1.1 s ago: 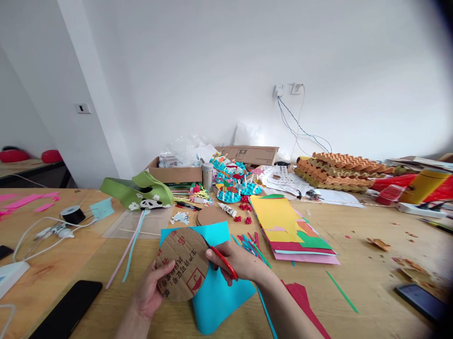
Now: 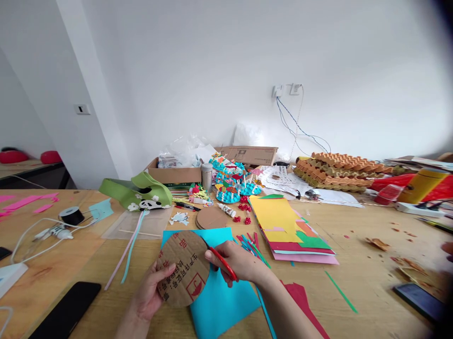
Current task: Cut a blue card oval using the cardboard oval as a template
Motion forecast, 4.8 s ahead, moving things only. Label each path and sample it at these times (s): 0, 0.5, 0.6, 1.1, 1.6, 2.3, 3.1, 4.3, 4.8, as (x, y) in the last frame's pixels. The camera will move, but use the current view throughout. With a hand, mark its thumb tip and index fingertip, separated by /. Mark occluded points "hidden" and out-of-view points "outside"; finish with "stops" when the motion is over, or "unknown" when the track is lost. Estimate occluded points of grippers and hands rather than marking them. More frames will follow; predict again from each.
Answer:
cardboard oval with blue card face: (183, 268) (182, 270) (183, 270) (185, 274) (185, 275) (185, 276) (184, 276) (186, 283) (184, 286)
blue card sheet: (219, 286) (219, 287) (220, 287) (221, 290) (221, 292) (221, 293) (221, 294) (224, 299) (224, 301)
left hand: (179, 264)/(180, 245) (177, 264)/(179, 245) (178, 264)/(180, 245) (180, 267)/(183, 247) (180, 268)/(183, 247) (180, 270)/(183, 248) (178, 269)/(181, 249) (180, 274)/(185, 256) (178, 278)/(184, 260)
right hand: (204, 252)/(223, 272) (205, 257)/(225, 271) (205, 258)/(226, 274) (204, 260)/(225, 272) (206, 261)/(224, 275) (204, 262)/(225, 272) (208, 265)/(224, 281) (205, 266)/(226, 275) (207, 273)/(228, 279)

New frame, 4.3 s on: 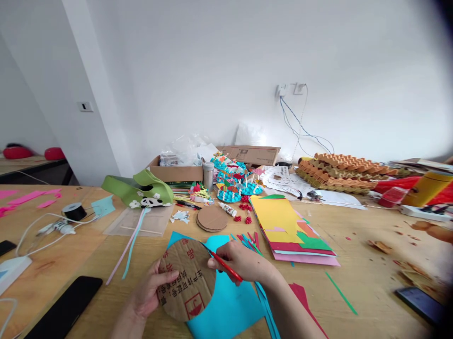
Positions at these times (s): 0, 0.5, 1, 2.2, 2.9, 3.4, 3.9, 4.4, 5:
cardboard oval with blue card face: (186, 280) (184, 283) (185, 292) (184, 294) (185, 295) (186, 300) (187, 303) (186, 308) (185, 313)
red-handled scissors: (224, 264) (225, 266) (224, 269) (222, 270) (221, 270) (222, 272) (223, 274) (223, 277) (223, 280)
left hand: (180, 271)/(186, 254) (178, 275)/(185, 258) (179, 275)/(188, 262) (179, 279)/(188, 264) (180, 281)/(190, 263) (182, 285)/(194, 266) (184, 287)/(195, 270) (183, 294)/(196, 276) (183, 299)/(198, 279)
right hand: (206, 264)/(226, 273) (207, 270)/(228, 277) (206, 275)/(228, 280) (207, 281)/(231, 274) (207, 279)/(231, 276) (208, 282)/(232, 276) (207, 285)/(232, 277) (207, 288)/(233, 278) (208, 294)/(235, 280)

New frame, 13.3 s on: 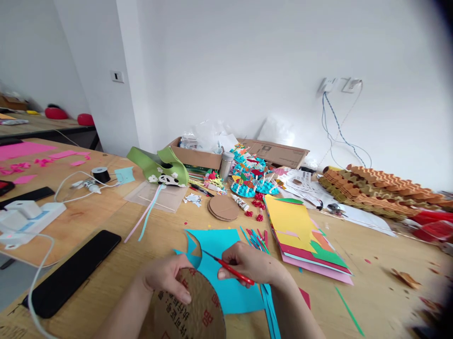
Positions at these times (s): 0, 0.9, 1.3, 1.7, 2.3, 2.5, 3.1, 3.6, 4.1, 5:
cardboard oval with blue card face: (190, 308) (188, 229) (202, 217) (188, 233) (196, 229) (200, 234) (201, 241) (203, 241) (190, 233) (193, 227)
red-handled scissors: (230, 268) (232, 232) (229, 238) (212, 241) (235, 227) (238, 226) (239, 227) (240, 226) (278, 247) outside
left hand: (188, 302)/(194, 295) (179, 229)/(180, 217) (173, 219)/(181, 217) (179, 226)/(184, 223) (186, 227)/(190, 217) (190, 231)/(195, 221) (187, 225)/(191, 222) (194, 235)/(191, 223) (185, 229)/(184, 216) (186, 227)/(186, 215)
right hand: (215, 277)/(237, 275) (213, 235)/(220, 229) (222, 233)/(223, 235) (217, 237)/(212, 237) (218, 225)/(222, 223) (221, 224)/(225, 222) (221, 226)/(227, 224) (223, 223)/(229, 223) (273, 243)/(286, 263) (279, 278)/(274, 282)

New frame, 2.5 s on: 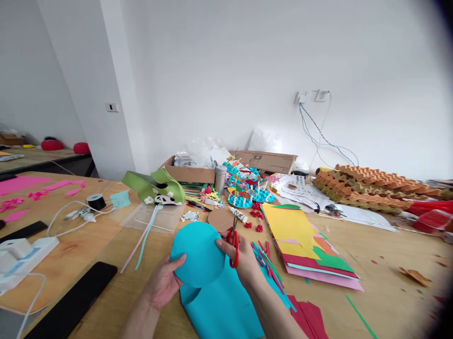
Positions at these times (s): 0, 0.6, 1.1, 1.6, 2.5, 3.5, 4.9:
cardboard oval with blue card face: (198, 254) (200, 262) (201, 262) (188, 254) (191, 247) (187, 252) outside
red-handled scissors: (234, 241) (235, 242) (236, 241) (278, 258) outside outside hidden
left hand: (188, 253)/(192, 241) (184, 246)/(189, 242) (191, 256)/(189, 243) (183, 251)/(181, 237) (184, 249)/(183, 235) (183, 248)/(183, 239) (134, 336)/(134, 305)
right hand: (217, 240)/(222, 238) (218, 243)/(224, 240) (219, 240)/(225, 239) (272, 255)/(288, 276) (282, 293)/(279, 299) (196, 245)/(198, 237) (193, 245)/(195, 240)

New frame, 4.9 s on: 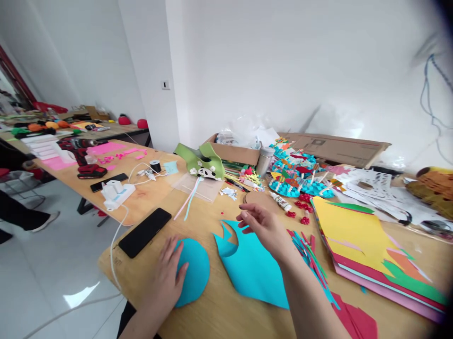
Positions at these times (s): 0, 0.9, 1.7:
cardboard oval with blue card face: (185, 272) (182, 271) (181, 298)
left hand: (185, 262)/(185, 243) (196, 275)/(194, 248) (191, 303)/(187, 308)
right hand: (241, 212)/(239, 210) (190, 242)/(186, 248) (185, 225)/(185, 253)

